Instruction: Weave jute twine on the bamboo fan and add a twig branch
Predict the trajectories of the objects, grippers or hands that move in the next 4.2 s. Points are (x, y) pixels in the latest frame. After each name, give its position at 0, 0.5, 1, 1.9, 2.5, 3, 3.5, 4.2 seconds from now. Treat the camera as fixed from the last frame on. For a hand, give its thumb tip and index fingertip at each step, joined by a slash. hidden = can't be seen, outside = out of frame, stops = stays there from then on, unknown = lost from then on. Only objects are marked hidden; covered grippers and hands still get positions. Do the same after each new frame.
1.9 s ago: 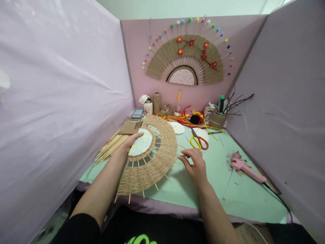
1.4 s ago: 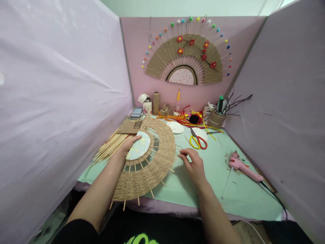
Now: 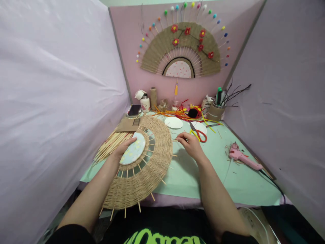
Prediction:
woven jute and bamboo fan: (145, 163) (148, 166) (150, 171) (151, 168) (147, 168) (149, 168) stops
left hand: (137, 139)/(142, 140) (141, 142)/(146, 144) (145, 147)/(147, 148) (141, 144)/(143, 144) (138, 143)/(144, 144) (140, 144)/(144, 145) (142, 147)/(145, 148) (140, 145)/(145, 145)
right hand: (176, 137)/(177, 140) (180, 134)/(179, 135) (182, 133)/(180, 133) (164, 117)/(165, 119) (174, 122)/(174, 120) (166, 119)/(169, 118) (165, 118)/(165, 116) (160, 122)/(161, 123)

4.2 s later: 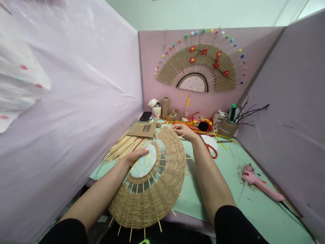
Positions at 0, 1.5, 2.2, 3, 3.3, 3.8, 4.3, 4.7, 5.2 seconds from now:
woven jute and bamboo fan: (156, 178) (157, 184) (159, 181) (159, 176) (159, 176) (160, 170) (160, 168) (160, 164) (159, 163)
left hand: (149, 151)/(154, 152) (151, 156)/(156, 155) (156, 156)/(158, 154) (152, 151)/(155, 149) (151, 152)/(154, 149) (151, 148)/(152, 146) (150, 147)/(152, 145) (148, 145)/(151, 143) (146, 143)/(150, 144)
right hand: (172, 131)/(172, 132) (168, 130)/(169, 132) (177, 129)/(175, 130) (176, 121)/(173, 126) (175, 120)/(171, 128) (177, 119)/(175, 126) (172, 124)/(174, 129) (172, 123)/(170, 122) (180, 115)/(174, 121)

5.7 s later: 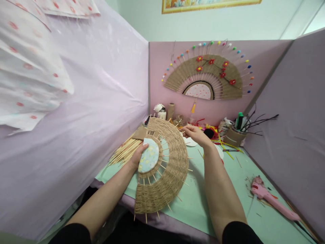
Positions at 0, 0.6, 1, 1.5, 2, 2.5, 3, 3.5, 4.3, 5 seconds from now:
woven jute and bamboo fan: (163, 165) (163, 161) (161, 159) (155, 162) (147, 156) (142, 153) stops
small ball of jute twine: (169, 131) (169, 131) (169, 131) (169, 131) (169, 131) (169, 131) (172, 133) (174, 117) (211, 113) (218, 109)
brown cardboard piece: (141, 133) (141, 133) (141, 133) (141, 133) (141, 133) (141, 133) (141, 133) (157, 129) (158, 134) (158, 134)
left hand: (149, 145)/(154, 145) (148, 144)/(150, 141) (146, 142)/(151, 140) (141, 142)/(148, 144) (139, 140)/(147, 138) (136, 137)/(142, 134) stops
right hand: (182, 127)/(181, 132) (180, 129)/(177, 130) (181, 124)/(178, 121) (180, 129)/(178, 133) (192, 116)/(186, 117) (198, 116)/(201, 110) (169, 137)/(169, 129) (173, 119)/(173, 116) (223, 110)/(211, 112) (223, 100)/(221, 105)

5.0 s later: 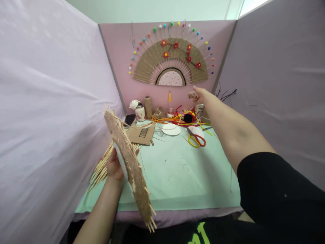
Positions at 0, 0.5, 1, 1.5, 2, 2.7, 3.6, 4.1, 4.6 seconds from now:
small ball of jute twine: (192, 96) (194, 78) (221, 45) (167, 114) (165, 117) (185, 103) (205, 47) (195, 120) (201, 117)
right hand: (193, 85)/(193, 91) (192, 72)/(193, 70) (241, 4)/(219, 14) (167, 118)/(166, 117) (165, 118)/(166, 116) (188, 93)/(185, 98) (230, 12)/(206, 32) (194, 123)/(195, 120) (202, 122)/(203, 120)

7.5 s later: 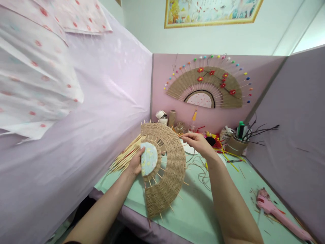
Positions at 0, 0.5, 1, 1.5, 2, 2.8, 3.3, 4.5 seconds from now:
woven jute and bamboo fan: (164, 165) (168, 156) (173, 158) (171, 157) (170, 154) (167, 152) (171, 151) (169, 147)
left hand: (146, 148)/(153, 148) (149, 142)/(154, 141) (156, 145)/(161, 144) (155, 145)/(159, 143) (154, 144)/(156, 141) (151, 144)/(154, 140) (159, 154)/(163, 147) (161, 153)/(163, 148)
right hand: (182, 138)/(180, 139) (191, 138)/(188, 139) (199, 148)/(195, 146) (198, 154)/(195, 154) (199, 157)/(197, 156) (193, 160)/(190, 156) (199, 156)/(196, 155) (196, 160)/(195, 159)

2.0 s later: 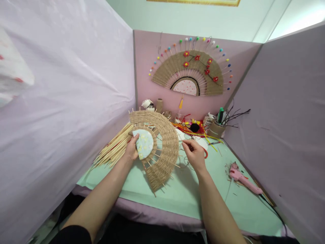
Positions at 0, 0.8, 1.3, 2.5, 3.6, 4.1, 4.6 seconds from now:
woven jute and bamboo fan: (157, 143) (154, 141) (158, 140) (155, 136) (151, 132) stops
left hand: (140, 135)/(142, 131) (137, 134)/(140, 131) (146, 144)/(150, 137) (148, 143)/(150, 137) (144, 139)/(145, 133) stops
right hand: (183, 143)/(182, 142) (178, 146)/(176, 143) (184, 141)/(181, 141) (181, 146)/(180, 145) (187, 145)/(180, 146) (182, 149)/(180, 158) (182, 152)/(179, 155)

